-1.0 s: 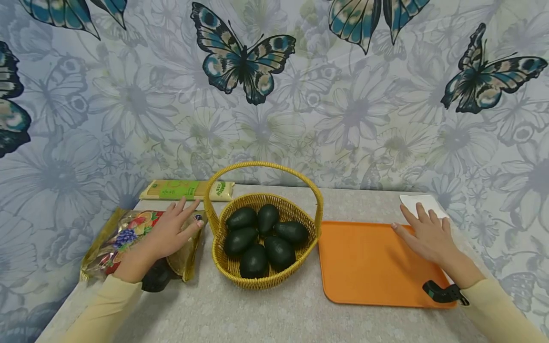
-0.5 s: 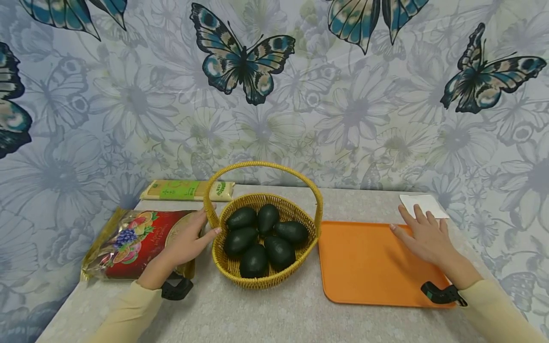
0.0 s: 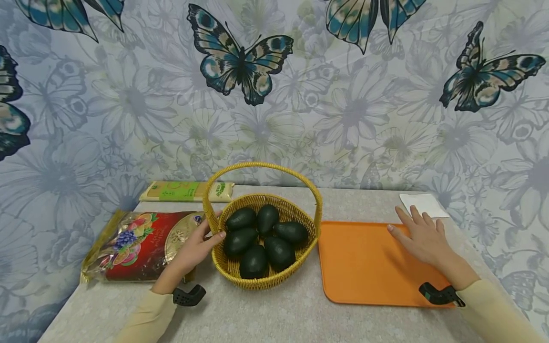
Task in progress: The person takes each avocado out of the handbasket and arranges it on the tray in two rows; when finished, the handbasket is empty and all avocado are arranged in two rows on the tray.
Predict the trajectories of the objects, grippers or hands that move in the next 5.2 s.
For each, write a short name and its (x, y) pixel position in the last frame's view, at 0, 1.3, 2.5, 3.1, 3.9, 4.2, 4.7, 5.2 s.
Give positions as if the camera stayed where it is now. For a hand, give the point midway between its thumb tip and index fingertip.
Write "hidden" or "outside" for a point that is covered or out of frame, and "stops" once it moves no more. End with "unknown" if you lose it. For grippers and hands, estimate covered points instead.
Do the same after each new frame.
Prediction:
dark green avocado: (280, 252) (280, 252) (280, 252) (278, 253) (279, 254) (278, 253) (283, 243) (300, 246)
right hand: (384, 217) (362, 220) (266, 242) (261, 255) (261, 254) (262, 253) (265, 240) (285, 239)

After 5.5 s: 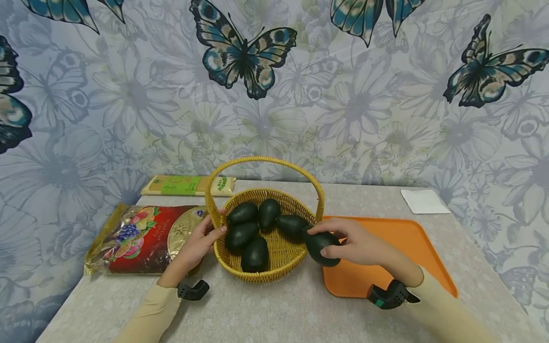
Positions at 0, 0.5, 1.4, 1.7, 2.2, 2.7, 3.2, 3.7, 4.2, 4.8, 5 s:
dark green avocado: (323, 248) (340, 242) (335, 227) (333, 228) stops
right hand: (308, 240) (329, 236) (322, 219) (321, 219) (320, 219) (322, 217) (327, 214) (331, 211) (330, 211) (313, 229) (303, 233)

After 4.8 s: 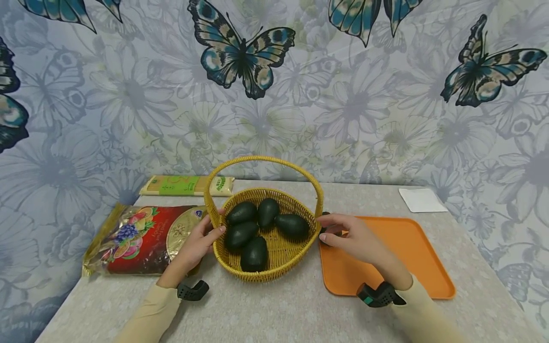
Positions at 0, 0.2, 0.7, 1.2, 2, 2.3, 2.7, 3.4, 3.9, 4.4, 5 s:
dark green avocado: (254, 254) (254, 254) (254, 254) (254, 254) (258, 256) (261, 256) (264, 256) (263, 256) (263, 254) (263, 251) (270, 239)
right hand: (312, 228) (303, 232) (276, 227) (257, 236) (242, 250) (245, 250) (247, 250) (248, 250) (248, 249) (248, 243) (259, 230)

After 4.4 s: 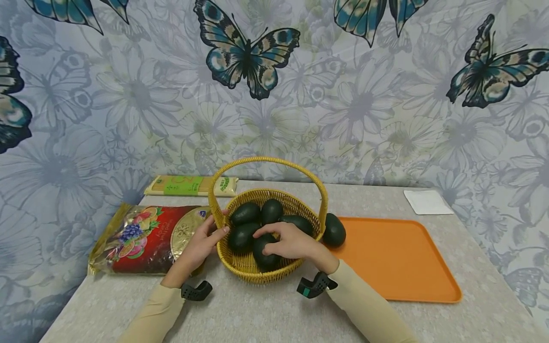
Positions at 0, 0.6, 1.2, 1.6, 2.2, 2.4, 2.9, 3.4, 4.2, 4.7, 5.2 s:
dark green avocado: (267, 252) (274, 240) (294, 244) (314, 246) (349, 244) (359, 238) (375, 228) stops
right hand: (252, 243) (262, 231) (284, 235) (304, 240) (340, 238) (349, 231) (365, 220) (364, 221) (365, 219) (364, 219) (369, 216)

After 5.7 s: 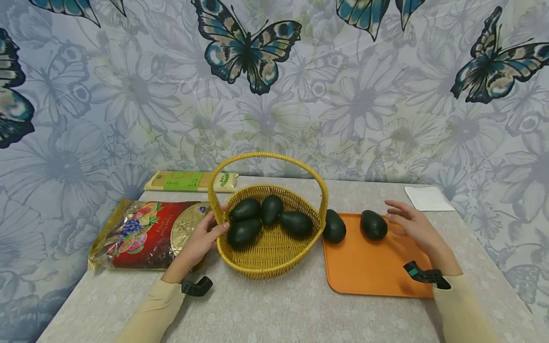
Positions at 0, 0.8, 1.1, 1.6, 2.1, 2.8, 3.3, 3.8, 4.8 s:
dark green avocado: (297, 224) (297, 224) (297, 224) (297, 224) (297, 224) (293, 224) (288, 234) (287, 235) (287, 230)
right hand: (378, 207) (361, 213) (338, 224) (304, 232) (276, 225) (278, 230) (273, 235) (272, 235) (271, 229)

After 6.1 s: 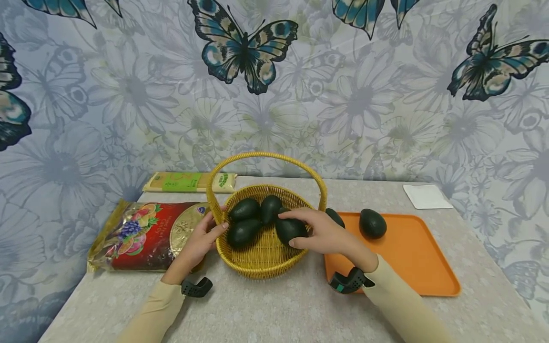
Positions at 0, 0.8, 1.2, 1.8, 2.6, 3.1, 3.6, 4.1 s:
dark green avocado: (292, 230) (334, 241) (369, 238) (408, 223) (415, 228) stops
right hand: (278, 228) (323, 239) (358, 232) (396, 215) (402, 217) (405, 218) stops

